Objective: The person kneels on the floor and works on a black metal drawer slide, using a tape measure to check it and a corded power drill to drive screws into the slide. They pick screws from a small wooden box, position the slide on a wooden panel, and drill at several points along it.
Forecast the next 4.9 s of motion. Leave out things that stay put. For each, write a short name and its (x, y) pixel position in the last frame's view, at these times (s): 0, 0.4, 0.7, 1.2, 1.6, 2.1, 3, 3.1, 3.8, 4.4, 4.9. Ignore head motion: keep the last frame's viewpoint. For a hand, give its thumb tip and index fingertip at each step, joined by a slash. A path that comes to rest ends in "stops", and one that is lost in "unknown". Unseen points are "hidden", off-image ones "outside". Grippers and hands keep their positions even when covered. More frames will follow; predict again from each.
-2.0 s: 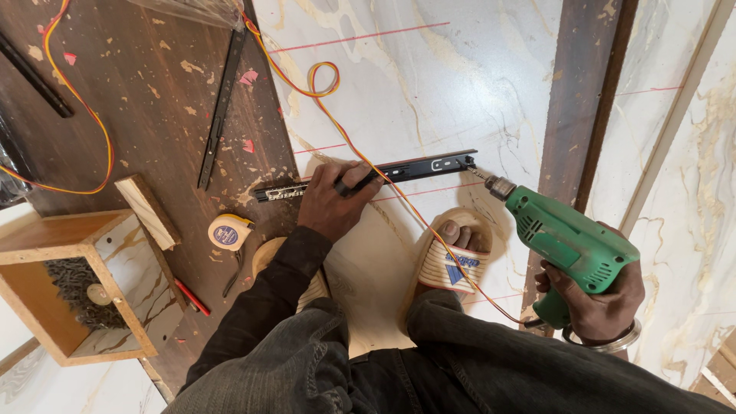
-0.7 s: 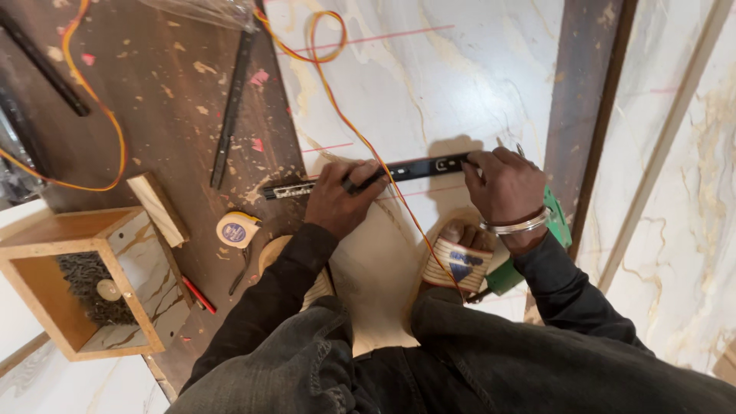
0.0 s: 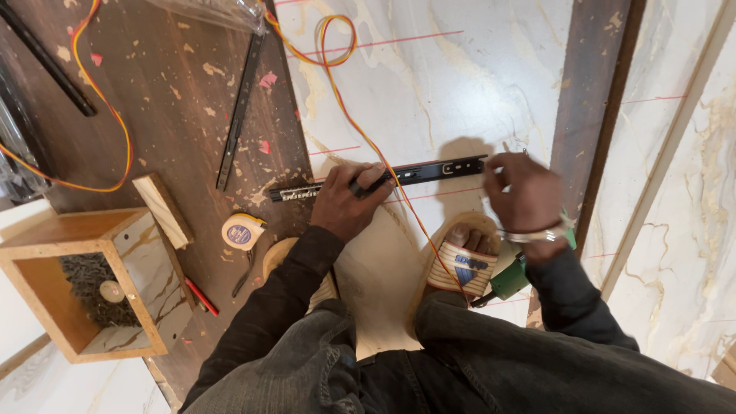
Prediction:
green corded power drill: (541, 236) (541, 236) (541, 236) (541, 236) (541, 236) (541, 236) (553, 225) (563, 221) (598, 239) (582, 238) (584, 234)
small black screw: hidden (531, 151) hidden hidden hidden hidden hidden (526, 149) (495, 163) (479, 170) (480, 169)
right hand: (488, 166)/(492, 166) (544, 141)/(550, 139) (523, 141)/(534, 124) (513, 151)/(519, 133) (509, 158)/(510, 137) (514, 172)/(529, 131) (544, 247)/(548, 233) (555, 244)/(550, 234) (591, 272)/(600, 243) (571, 264)/(590, 238) (572, 260)/(592, 232)

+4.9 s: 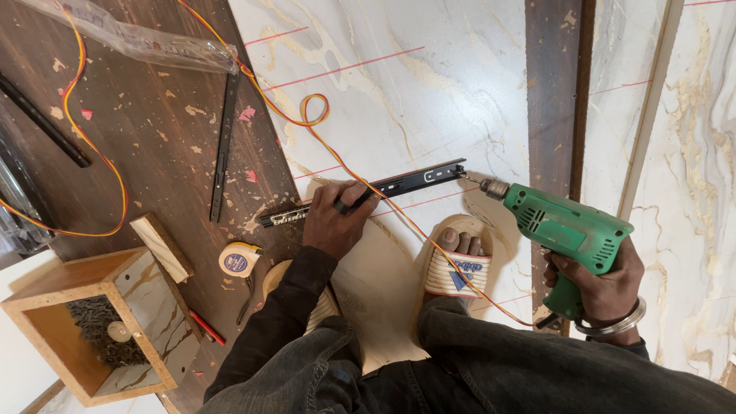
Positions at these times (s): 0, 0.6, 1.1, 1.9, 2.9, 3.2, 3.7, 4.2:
green corded power drill: (562, 227) (566, 226) (533, 226) (573, 235) (573, 235) (573, 235) (573, 235) (523, 221)
right hand: (561, 253)/(578, 223) (572, 255)/(578, 230) (528, 264)/(547, 271) (454, 177)/(454, 181) (518, 151)/(519, 140) (487, 156)/(490, 149) (483, 161)/(485, 142) (547, 220)/(581, 213)

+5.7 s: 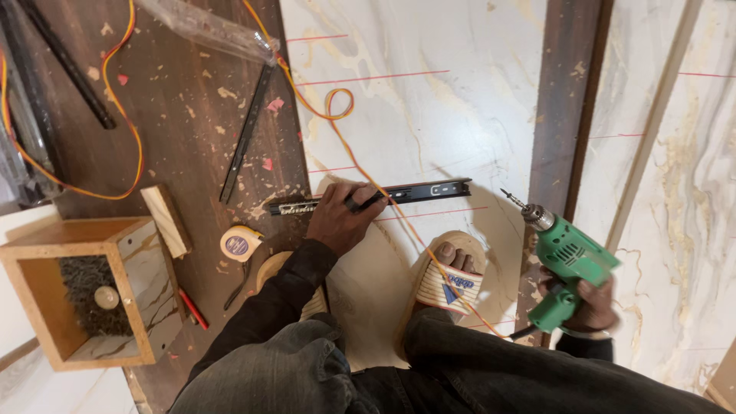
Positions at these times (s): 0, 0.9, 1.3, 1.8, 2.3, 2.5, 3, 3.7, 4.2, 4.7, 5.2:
green corded power drill: (572, 254) (560, 257) (552, 253) (549, 250) (536, 242) (527, 236) (529, 236) (529, 236) (530, 236) (527, 232) (497, 229)
small black screw: (504, 192) (467, 193) (466, 195) (465, 194) (465, 195) (463, 193) stops
right hand: (582, 283)/(569, 243) (561, 283)/(590, 250) (553, 280)/(584, 247) (551, 278)/(584, 244) (545, 274)/(584, 228) (545, 274)/(576, 221) (545, 274)/(577, 221) (545, 276)/(577, 224) (547, 279)/(577, 225) (546, 281)/(573, 222) (522, 301)/(517, 222)

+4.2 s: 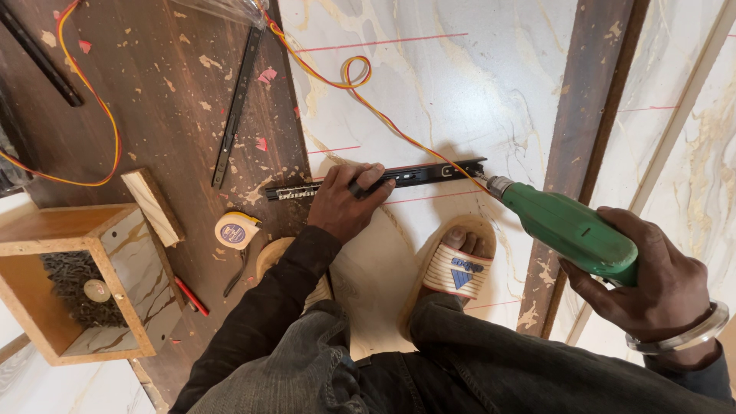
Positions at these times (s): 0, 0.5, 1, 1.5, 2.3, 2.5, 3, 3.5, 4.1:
green corded power drill: (567, 231) (566, 230) (532, 234) (526, 231) (528, 222) (554, 232) (532, 218) (505, 231) (500, 238)
left hand: (376, 193)/(389, 183) (376, 193)/(390, 183) (374, 195)/(389, 184) (372, 196)/(389, 184) (374, 194)/(388, 180) (375, 193)/(387, 179) (166, 164)/(151, 147) (98, 258)/(79, 257) (90, 272)/(81, 266)
right hand: (569, 267)/(607, 211) (569, 270)/(603, 207) (541, 290)/(541, 207) (535, 280)/(533, 204) (548, 267)/(536, 204) (558, 273)/(568, 211) (534, 254)/(552, 194) (493, 263)/(506, 209) (494, 264)/(518, 208)

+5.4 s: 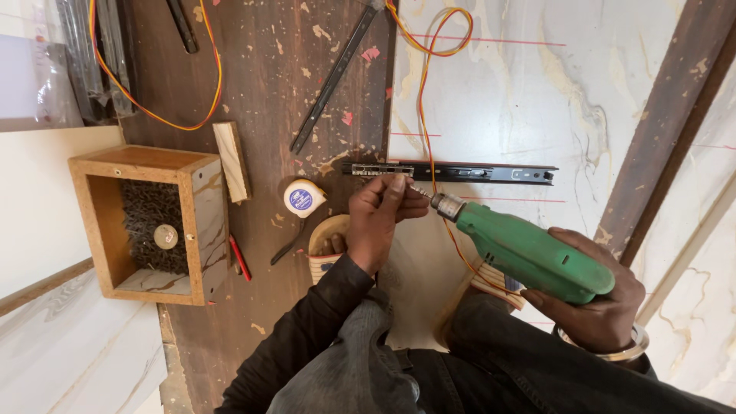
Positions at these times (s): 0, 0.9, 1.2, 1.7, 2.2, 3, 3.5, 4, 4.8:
green corded power drill: (529, 252) (653, 257) (632, 260) (676, 284) (624, 272) (599, 297) (540, 255) (535, 258) (537, 245)
small black screw: (409, 185) (477, 127) (477, 127) (477, 127) hidden hidden (423, 192) (424, 190) (451, 180)
left hand: (397, 180)/(410, 187) (393, 190)/(414, 169) (375, 192)/(395, 171) (390, 164)/(387, 152) (465, 127)/(475, 117) (490, 252)/(487, 237) (412, 185)/(423, 185) (416, 182)/(430, 190) (436, 198)/(450, 180)
right hand: (529, 290)/(558, 234) (652, 289)/(659, 240) (637, 292)/(645, 247) (687, 328)/(684, 275) (635, 312)/(629, 264) (636, 346)/(614, 274) (549, 291)/(559, 242) (539, 294)/(559, 246) (528, 268)/(559, 232)

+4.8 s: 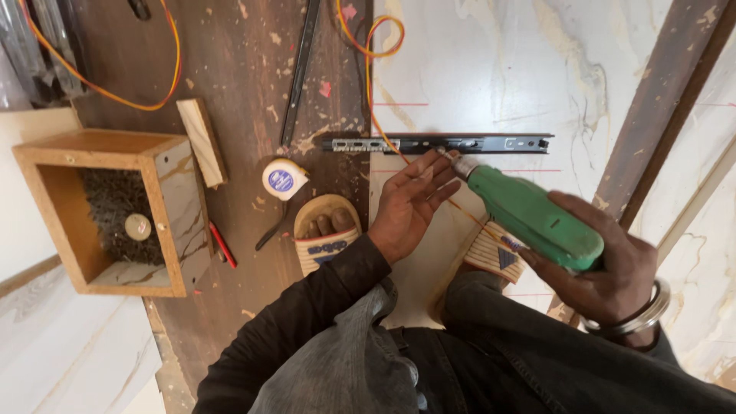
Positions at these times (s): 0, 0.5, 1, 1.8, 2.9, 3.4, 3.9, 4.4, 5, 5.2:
green corded power drill: (532, 216) (521, 204) (516, 201) (503, 202) stops
small black screw: (440, 151) (434, 149) (435, 149) (432, 148) (421, 147) stops
left hand: (426, 171)/(440, 151) (426, 177)/(438, 149) (423, 177)/(440, 147) (414, 168)/(437, 155) (351, 139)/(338, 133) (349, 138)/(337, 133) (349, 138)/(338, 135) (351, 139)/(337, 134) (349, 140)/(336, 134) (350, 138)/(335, 128)
right hand: (523, 241)/(556, 201) (525, 245)/(545, 176) (520, 247)/(535, 173) (511, 250)/(517, 171) (511, 247)/(517, 167) (509, 246)/(516, 167) (513, 248)/(516, 167) (512, 248)/(512, 167) (507, 247)/(507, 166) (511, 249)/(513, 167)

